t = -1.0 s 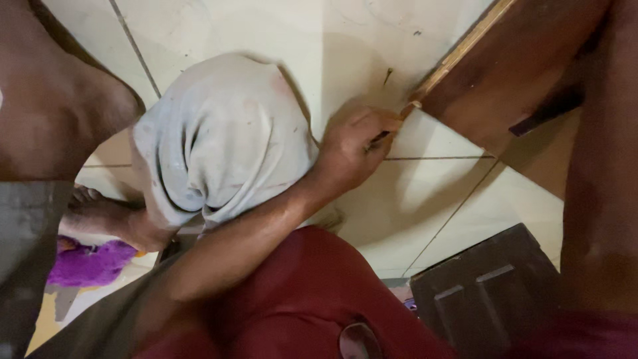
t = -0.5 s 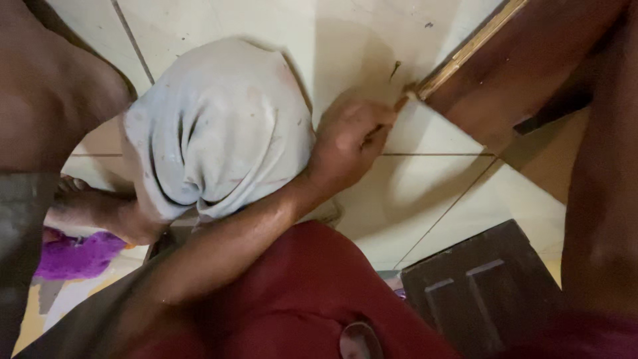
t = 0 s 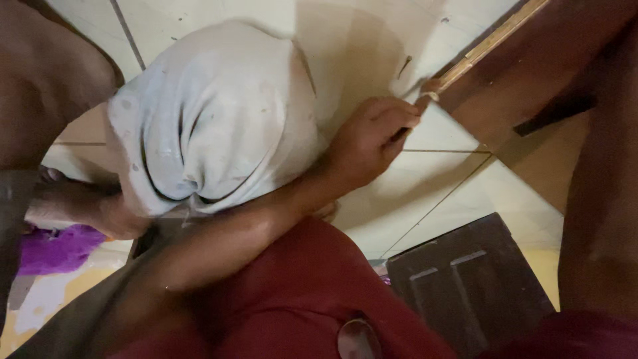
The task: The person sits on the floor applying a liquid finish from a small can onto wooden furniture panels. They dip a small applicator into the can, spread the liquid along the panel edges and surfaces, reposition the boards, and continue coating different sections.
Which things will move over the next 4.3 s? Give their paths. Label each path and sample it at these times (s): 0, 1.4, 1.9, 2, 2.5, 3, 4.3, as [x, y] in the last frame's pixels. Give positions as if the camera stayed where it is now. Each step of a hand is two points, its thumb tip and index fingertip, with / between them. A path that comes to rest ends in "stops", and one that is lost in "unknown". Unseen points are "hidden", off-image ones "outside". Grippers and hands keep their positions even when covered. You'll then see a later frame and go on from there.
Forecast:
thin flat brown applicator strip: [418, 108] outside [479, 16] [477, 19] [466, 34] [402, 93] [413, 82]
left hand: [405, 137]/[412, 122] outside/[479, 1] outside outside [441, 41]/[438, 35] [385, 94]/[383, 89] [388, 91]/[387, 81]

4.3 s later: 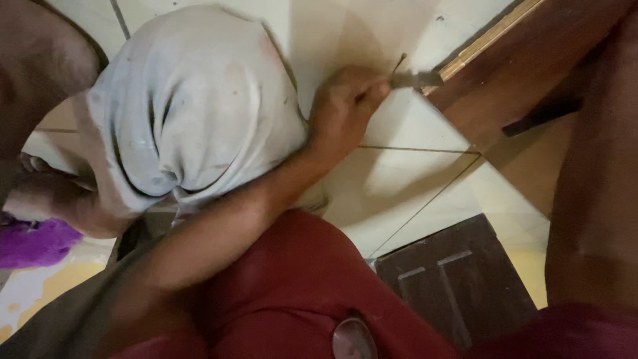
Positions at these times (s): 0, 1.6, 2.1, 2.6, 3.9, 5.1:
thin flat brown applicator strip: [407, 81] outside [398, 69] [402, 117] outside outside
left hand: [381, 88]/[380, 79] outside [372, 78]/[372, 71] [379, 107]/[381, 107] outside outside

